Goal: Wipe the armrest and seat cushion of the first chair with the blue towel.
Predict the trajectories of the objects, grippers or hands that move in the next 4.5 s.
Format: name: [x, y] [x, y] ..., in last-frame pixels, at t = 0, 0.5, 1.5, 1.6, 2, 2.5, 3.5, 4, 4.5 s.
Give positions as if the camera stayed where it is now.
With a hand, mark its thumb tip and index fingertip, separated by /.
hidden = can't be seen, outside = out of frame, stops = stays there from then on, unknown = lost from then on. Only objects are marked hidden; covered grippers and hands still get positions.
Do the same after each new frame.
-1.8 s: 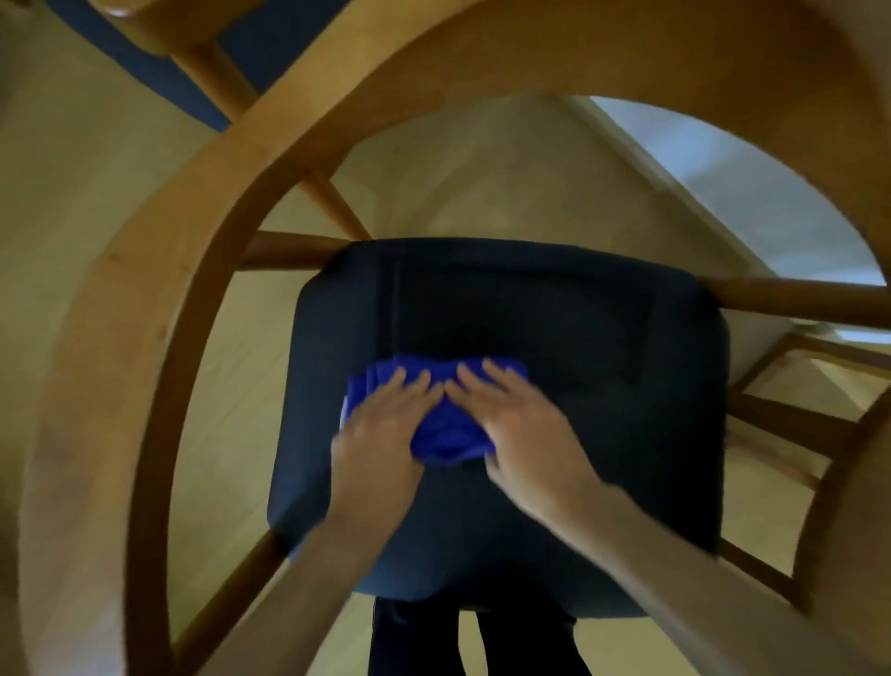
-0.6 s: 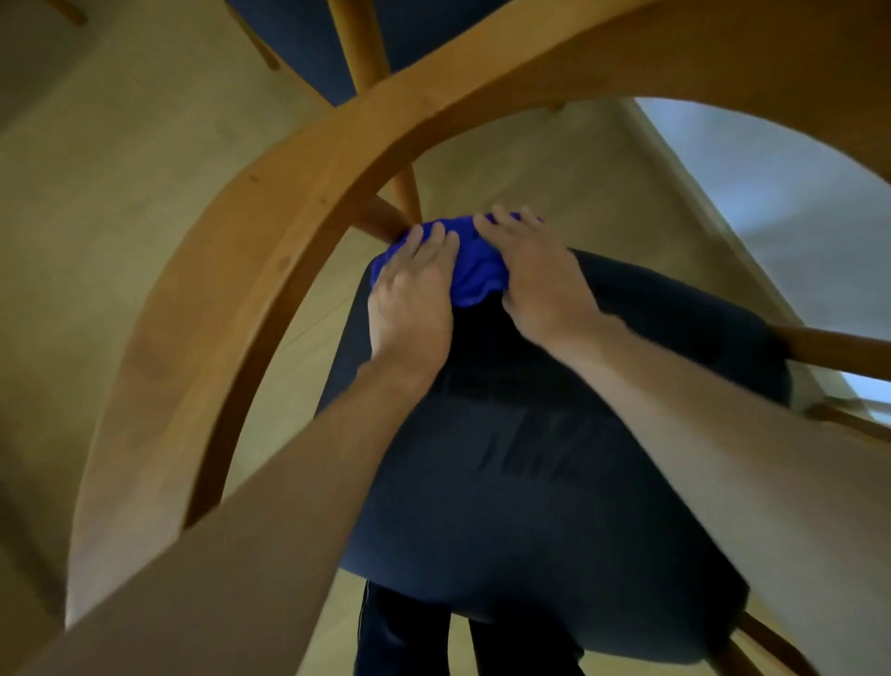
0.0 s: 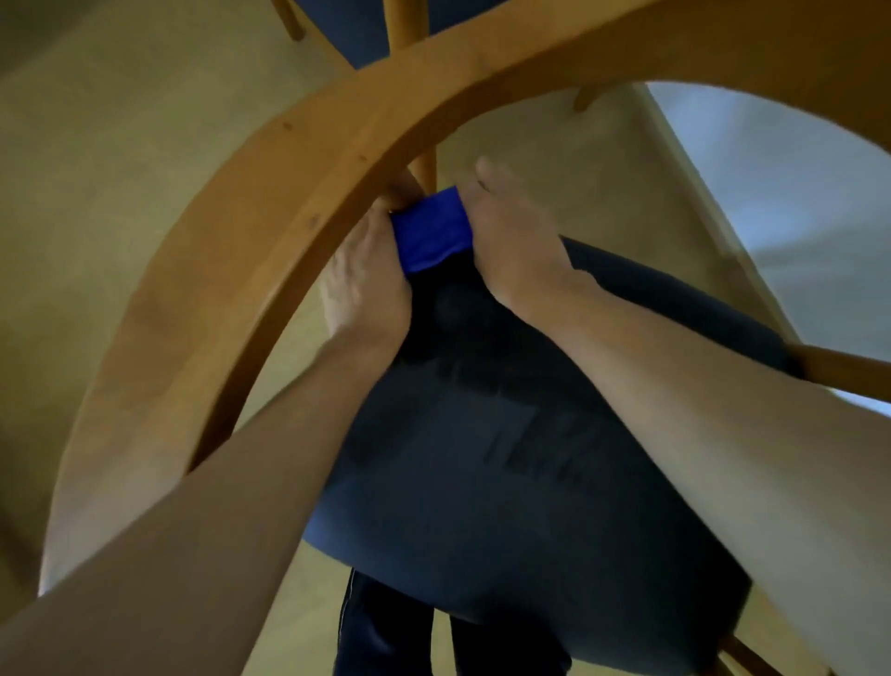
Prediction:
blue towel: [433, 230] [416, 332] [439, 292] [464, 395] [569, 280] [569, 468] [804, 356] [803, 469] [711, 511]
left hand: [385, 255]/[399, 211] [371, 366]/[381, 329] [393, 344]/[400, 277] [427, 450]/[432, 378] [498, 306]/[526, 243] [489, 503]/[540, 458] [778, 312]/[844, 302] [761, 433]/[793, 409] [635, 488]/[702, 471]
right hand: [483, 221]/[465, 165] [461, 332]/[421, 273] [503, 301]/[456, 247] [534, 397]/[482, 354] [629, 302]/[604, 234] [609, 493]/[591, 412] [783, 417]/[847, 359] [810, 517]/[846, 466] [703, 556]/[751, 508]

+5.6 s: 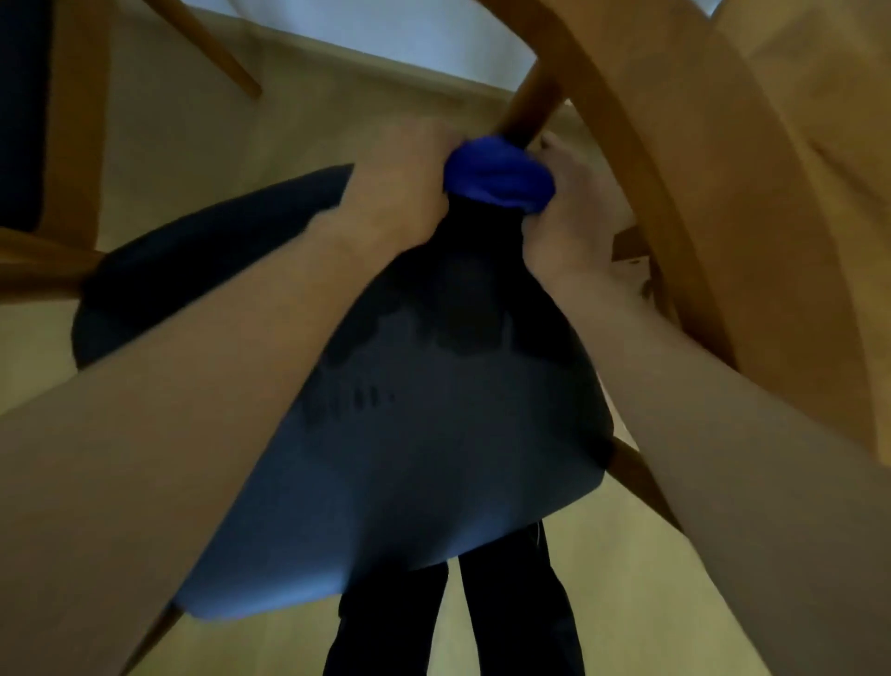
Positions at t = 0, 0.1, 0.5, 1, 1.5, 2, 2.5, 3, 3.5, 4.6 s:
blue towel: [496, 173] [483, 219] [475, 388] [433, 429] [366, 277] [365, 391] [431, 512] [547, 338] [554, 287] [486, 451]
left hand: [433, 178]/[461, 148] [426, 246]/[454, 191] [405, 406]/[435, 365] [372, 480]/[401, 422] [325, 312]/[323, 265] [302, 445]/[318, 365] [385, 569]/[412, 510] [505, 347]/[529, 338] [510, 285]/[543, 240] [432, 485]/[471, 433]
right hand: [537, 212]/[528, 159] [528, 254]/[521, 201] [513, 412]/[499, 331] [472, 451]/[433, 377] [416, 284]/[376, 231] [424, 398]/[377, 335] [464, 527]/[430, 454] [560, 415]/[570, 336] [583, 324]/[592, 260] [498, 509]/[508, 423]

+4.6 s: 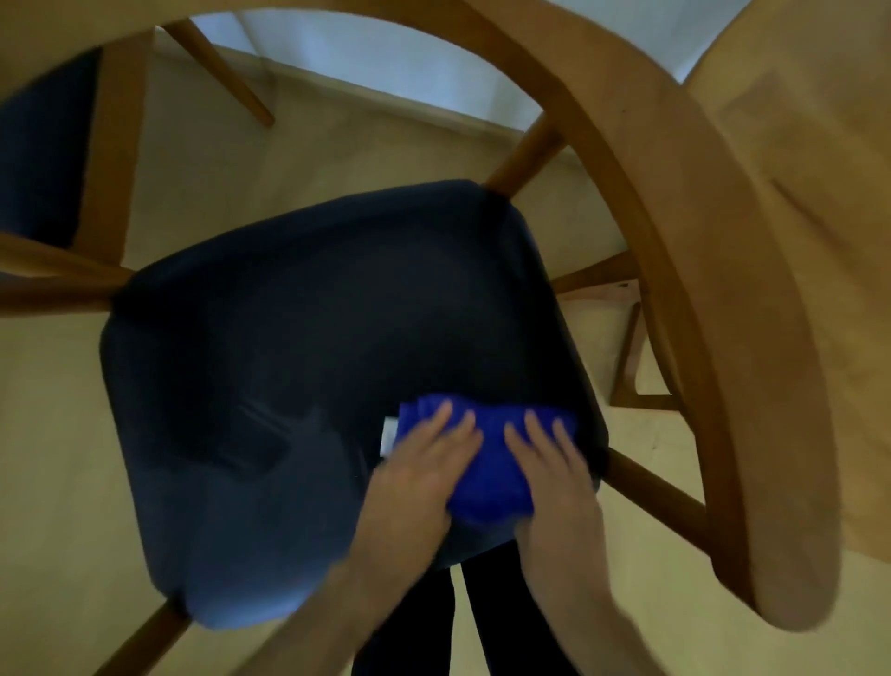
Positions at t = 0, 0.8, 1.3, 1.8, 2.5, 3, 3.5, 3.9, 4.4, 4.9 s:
blue towel: [487, 457] [455, 531] [553, 424] [597, 461] [336, 581] [478, 511] [267, 530] [305, 521] [164, 411] [231, 543]
left hand: [438, 488]/[473, 440] [391, 542]/[443, 510] [522, 425]/[556, 392] [565, 440]/[611, 415] [279, 566]/[338, 532] [438, 510]/[473, 483] [220, 574]/[226, 507] [274, 572]/[266, 507] [135, 470]/[122, 422] [243, 603]/[195, 549]
right hand: [498, 514]/[507, 432] [478, 580]/[513, 502] [562, 491]/[607, 429] [595, 522]/[624, 453] [368, 635]/[370, 550] [507, 585]/[515, 508] [341, 559]/[298, 493] [369, 517]/[325, 484] [200, 392]/[155, 366] [261, 505]/[188, 494]

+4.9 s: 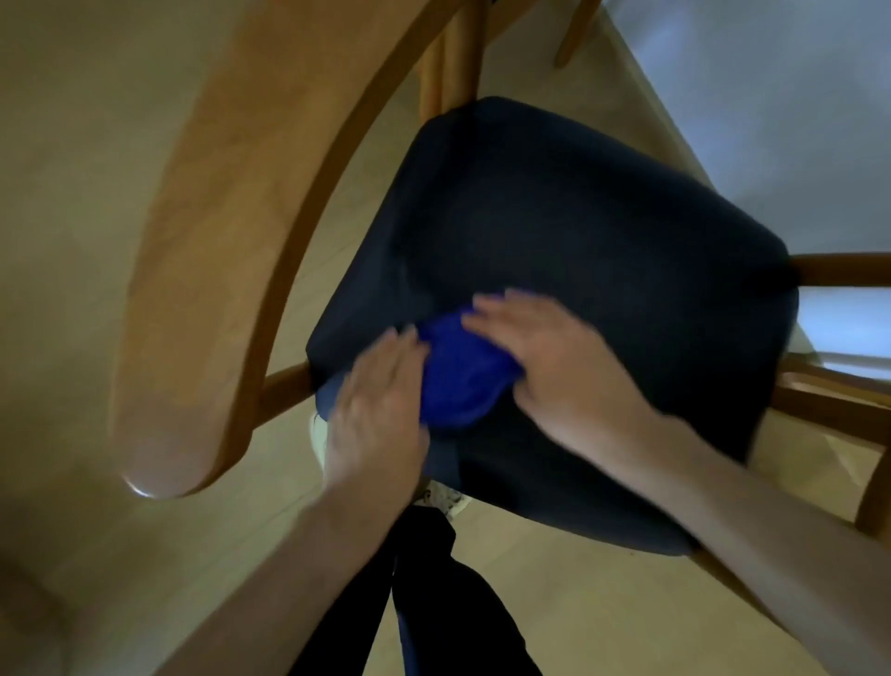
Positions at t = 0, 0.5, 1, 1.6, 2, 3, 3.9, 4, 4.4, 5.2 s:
blue towel: [461, 368] [448, 453] [369, 400] [333, 423] [501, 503] [355, 262] [410, 219] [442, 268] [433, 210] [465, 141]
left hand: [415, 421]/[419, 349] [414, 538]/[421, 456] [375, 480]/[340, 423] [334, 492]/[307, 436] [508, 584]/[473, 511] [325, 310]/[325, 275] [376, 261]/[373, 216] [413, 315]/[400, 260] [390, 260]/[389, 206] [428, 174]/[422, 136]
right hand: [524, 359]/[469, 303] [504, 461]/[457, 437] [392, 367]/[345, 374] [351, 389]/[318, 395] [552, 470]/[492, 485] [387, 231]/[346, 222] [470, 196]/[408, 169] [508, 256]/[442, 220] [492, 193]/[423, 156] [509, 145]/[464, 120]

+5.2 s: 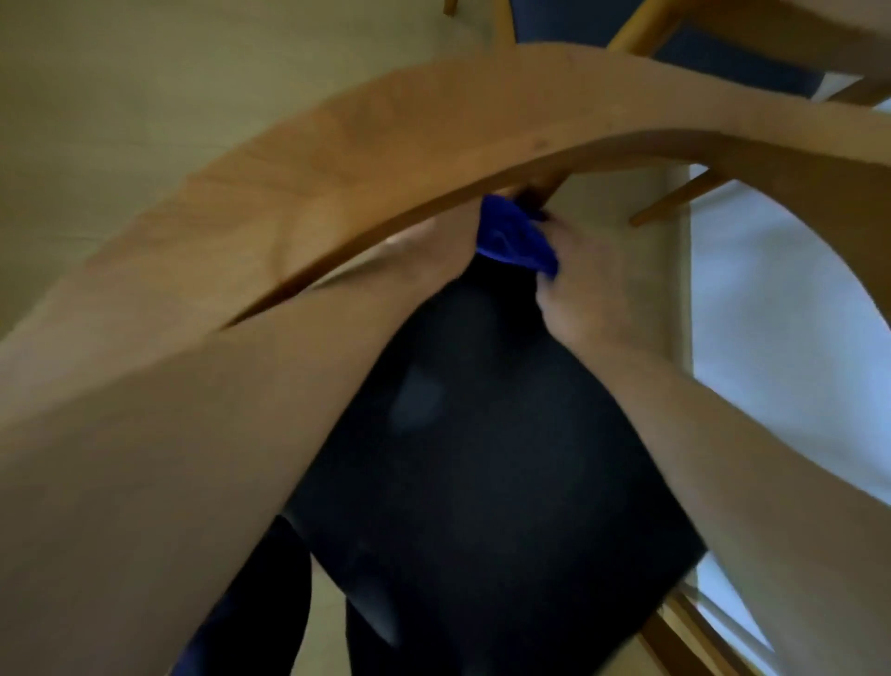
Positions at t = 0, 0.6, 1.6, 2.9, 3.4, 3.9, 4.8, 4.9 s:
blue towel: [512, 234] [530, 251] [344, 373] [349, 516] outside outside [627, 623] [699, 565]
left hand: [465, 239]/[481, 206] [462, 250]/[478, 225] [282, 397]/[311, 335] [292, 589]/[307, 503] outside/[417, 657] outside [587, 586]/[630, 596] [665, 525]/[715, 527]
right hand: [545, 261]/[522, 218] [569, 271]/[539, 226] [397, 392]/[354, 329] [399, 515]/[349, 485] outside outside [640, 656]/[675, 613] [700, 600]/[744, 564]

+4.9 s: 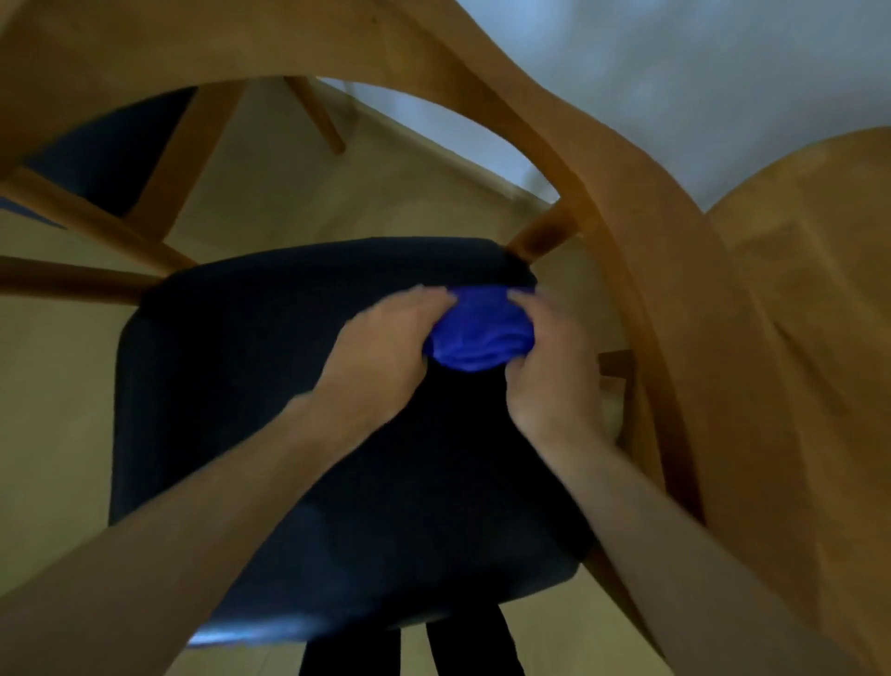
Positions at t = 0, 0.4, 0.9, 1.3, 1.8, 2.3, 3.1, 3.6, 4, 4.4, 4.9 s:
blue towel: [480, 328] [470, 351] [472, 291] [488, 264] [368, 251] [257, 264] [283, 326] [225, 242] [210, 325] [182, 292] [151, 483]
left hand: [419, 341]/[452, 295] [421, 335]/[453, 315] [429, 279]/[465, 261] [464, 248]/[491, 224] [324, 244]/[344, 236] [208, 275]/[221, 244] [227, 301]/[214, 296] [155, 394]/[147, 376] [121, 410]/[97, 386] [87, 443]/[64, 420] [60, 546]/[49, 500]
right hand: [517, 343]/[510, 285] [512, 374]/[504, 309] [500, 330]/[497, 281] [509, 313]/[514, 268] [406, 275]/[391, 224] [283, 274]/[271, 242] [280, 278]/[299, 211] [197, 218]/[214, 167] [216, 373]/[205, 337] [161, 307]/[169, 249] [187, 488]/[133, 459]

